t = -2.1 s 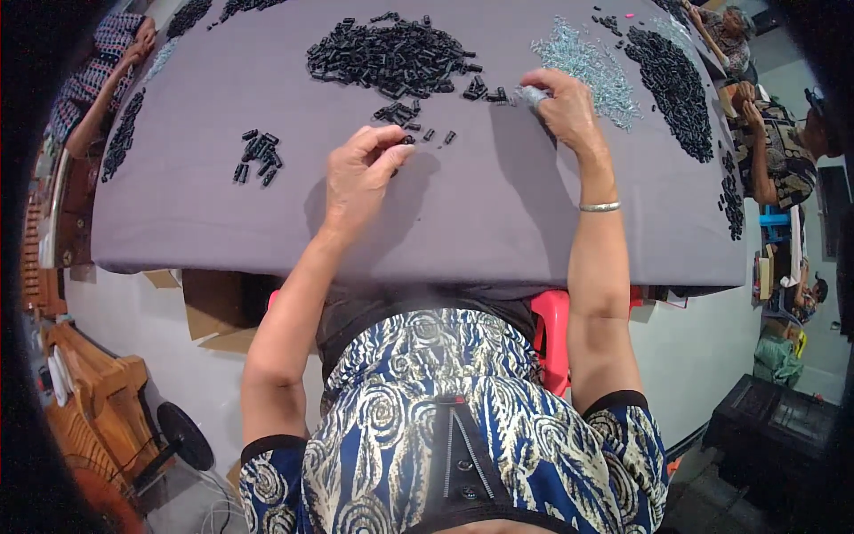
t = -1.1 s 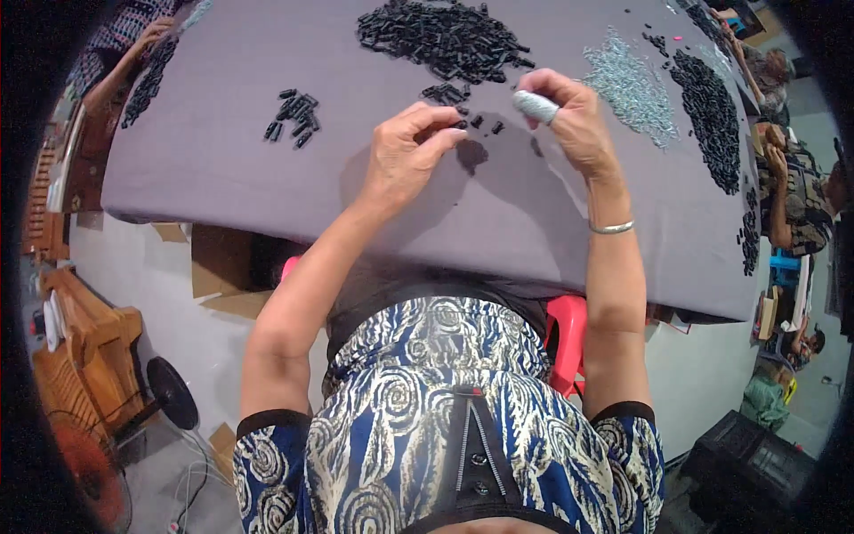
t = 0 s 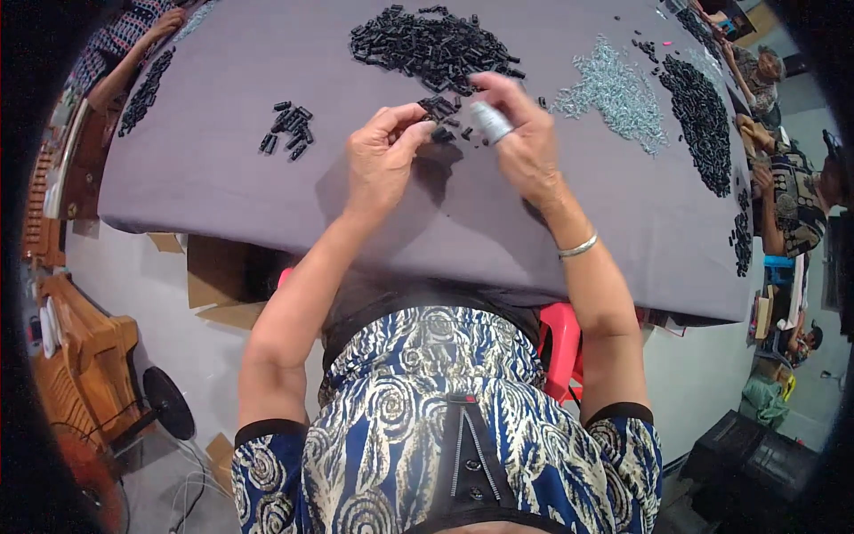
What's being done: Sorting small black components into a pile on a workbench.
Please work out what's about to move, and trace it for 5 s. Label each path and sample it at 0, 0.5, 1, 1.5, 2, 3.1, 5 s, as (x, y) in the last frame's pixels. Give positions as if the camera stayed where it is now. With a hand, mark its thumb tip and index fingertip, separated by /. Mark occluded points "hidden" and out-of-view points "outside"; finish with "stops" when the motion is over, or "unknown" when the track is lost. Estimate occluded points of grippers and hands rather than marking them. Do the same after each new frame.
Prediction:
small black cylindrical shell: (442, 133) (445, 133) (447, 133) (446, 130) (449, 130) (455, 139) (467, 138)
small black plastic insert: (489, 138) (489, 138) (489, 138) (486, 135) (482, 124) (461, 138) hidden
left hand: (426, 124)/(427, 110) (440, 133)/(439, 122) (439, 135)/(440, 123) (440, 135)/(439, 123) (447, 138)/(446, 127) (454, 148)/(452, 134) (466, 149)/(468, 130)
right hand: (487, 113)/(476, 89) (524, 105)/(517, 95) (514, 117)/(511, 106) (501, 133)/(494, 122) (487, 129)/(489, 123) (468, 140)/(467, 134) (484, 125)/(469, 155)

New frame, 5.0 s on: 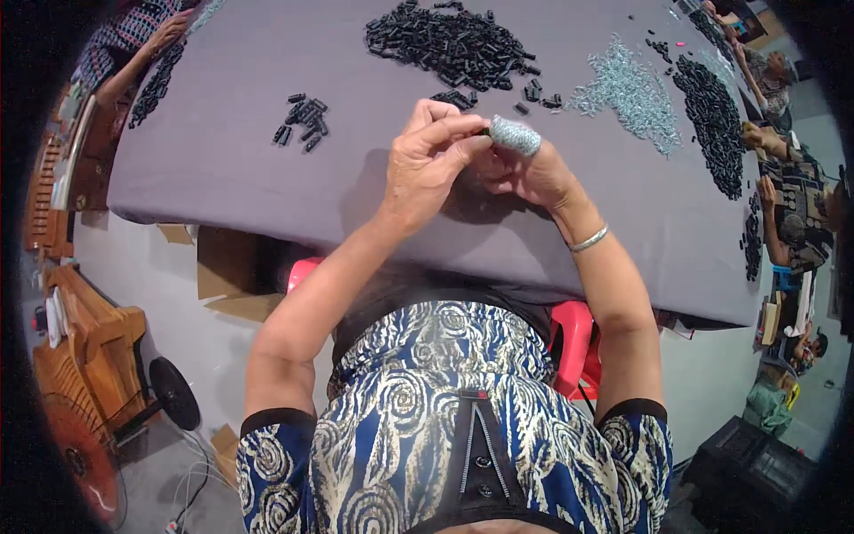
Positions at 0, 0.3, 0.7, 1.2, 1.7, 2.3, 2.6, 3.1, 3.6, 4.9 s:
small black cylindrical shell: (483, 132) (496, 150) (444, 99) (323, 110) stops
small black cylindrical shell: hidden hidden hidden hidden hidden (446, 114) (477, 121) (474, 114) hidden hidden
small black plastic insert: hidden hidden hidden hidden hidden (527, 100) (497, 106) (479, 111) hidden hidden
left hand: (481, 143)/(483, 125) (499, 165)/(503, 140) (437, 112)/(437, 101) (327, 115)/(325, 99) (444, 133)/(442, 113) (444, 123)/(450, 101) (482, 134)/(481, 116) (480, 129)/(475, 106) (457, 118)/(456, 109) (451, 145)/(461, 131)
right hand: (499, 120)/(484, 150) (518, 135)/(474, 159) (498, 104)/(499, 136) (512, 108)/(506, 97) (506, 129)/(495, 121) (534, 111)/(533, 103) (510, 115)/(512, 104) (481, 127)/(483, 119) (468, 136)/(475, 117) (473, 142)/(474, 141)

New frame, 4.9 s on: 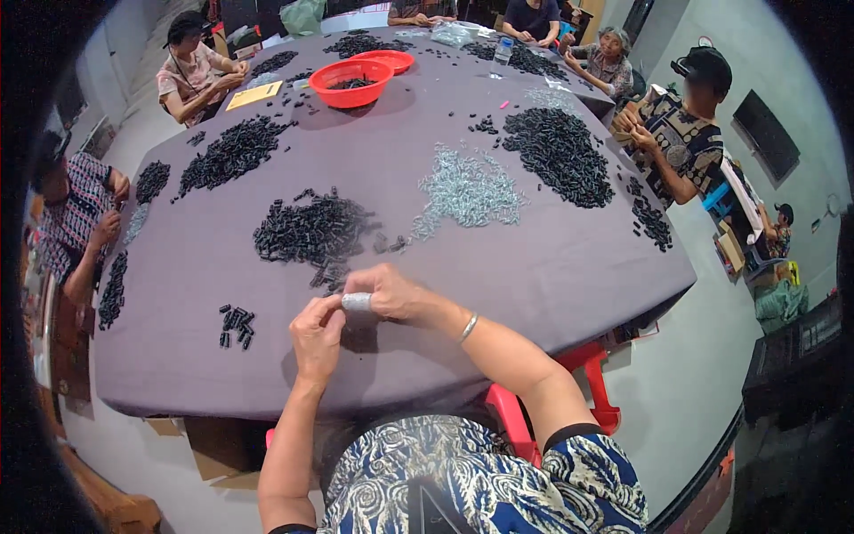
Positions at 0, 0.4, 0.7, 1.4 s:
left hand: (338, 312)/(341, 299) (341, 314)/(343, 299) (337, 316)/(338, 303) (322, 295)/(319, 286)
right hand: (348, 305)/(352, 303) (347, 307)/(354, 304) (349, 305)/(353, 305) (375, 268)/(370, 261)

